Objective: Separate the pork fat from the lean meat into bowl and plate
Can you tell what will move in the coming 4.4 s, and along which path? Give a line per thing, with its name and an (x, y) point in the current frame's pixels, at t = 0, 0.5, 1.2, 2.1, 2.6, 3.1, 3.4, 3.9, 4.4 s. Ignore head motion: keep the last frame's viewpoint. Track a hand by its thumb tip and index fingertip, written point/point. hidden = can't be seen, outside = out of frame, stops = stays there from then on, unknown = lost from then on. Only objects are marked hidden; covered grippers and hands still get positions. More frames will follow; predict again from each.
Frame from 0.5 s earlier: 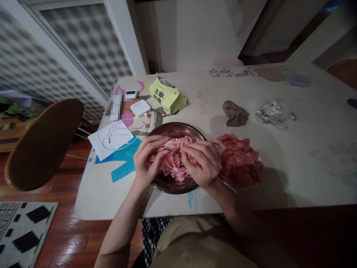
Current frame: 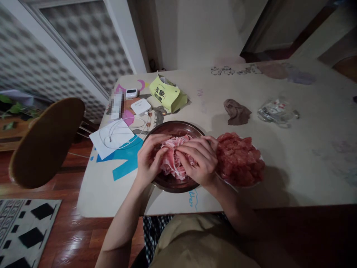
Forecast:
piece of raw fatty pork: (171, 156) (172, 154) (172, 153) (174, 162) (175, 161) (170, 154) (173, 149) (175, 149) (177, 153)
left hand: (167, 148)/(170, 140) (168, 150)/(174, 141) (167, 152)/(171, 147) (167, 161)/(171, 163) (167, 162)/(172, 162) (168, 153)/(166, 148) (170, 155)/(168, 151) (175, 158)/(173, 149) (177, 158)/(176, 150)
right hand: (178, 151)/(178, 150) (178, 152)/(177, 154) (179, 152)/(178, 155) (181, 158)/(177, 157) (182, 155)/(180, 157) (178, 154)/(176, 156) (180, 154)/(179, 155) (178, 158)/(176, 155) (181, 155)/(180, 156)

